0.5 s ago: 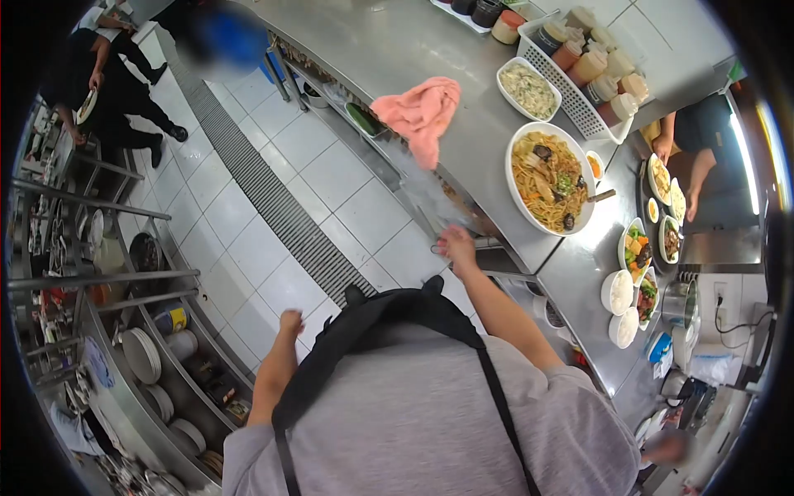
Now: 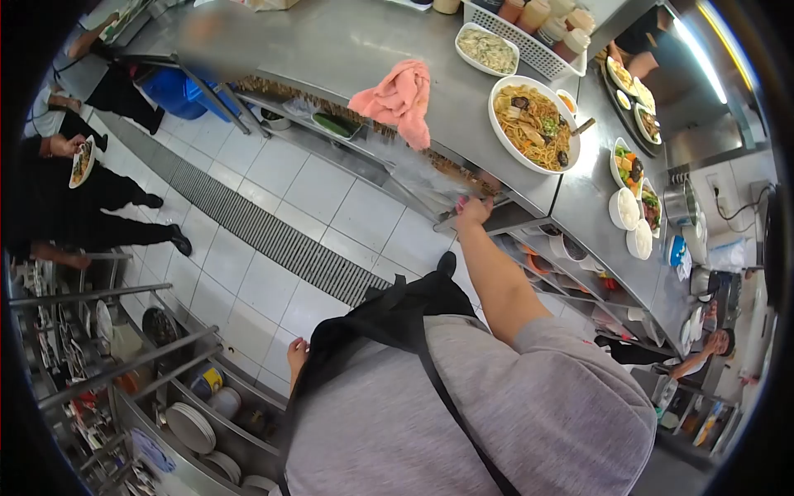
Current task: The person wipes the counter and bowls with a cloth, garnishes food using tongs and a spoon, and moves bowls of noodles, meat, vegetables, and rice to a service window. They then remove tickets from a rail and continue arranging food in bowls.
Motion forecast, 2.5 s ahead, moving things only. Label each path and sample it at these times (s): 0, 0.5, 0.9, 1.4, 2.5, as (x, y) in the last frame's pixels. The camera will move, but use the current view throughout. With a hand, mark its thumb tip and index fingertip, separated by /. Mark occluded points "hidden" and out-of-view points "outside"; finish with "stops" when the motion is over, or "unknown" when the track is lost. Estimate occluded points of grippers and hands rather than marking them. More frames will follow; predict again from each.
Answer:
wooden clothespin: hidden hidden (499, 197) (503, 258) (671, 154)
left hand: (304, 342)/(301, 338) (301, 310)/(297, 304) (315, 315)/(309, 308) (243, 249)/(249, 243) (402, 259)/(397, 257)
right hand: (468, 195)/(478, 191) (499, 193)/(494, 187) (508, 203)/(504, 201) (516, 253)/(517, 251) (637, 138)/(628, 136)

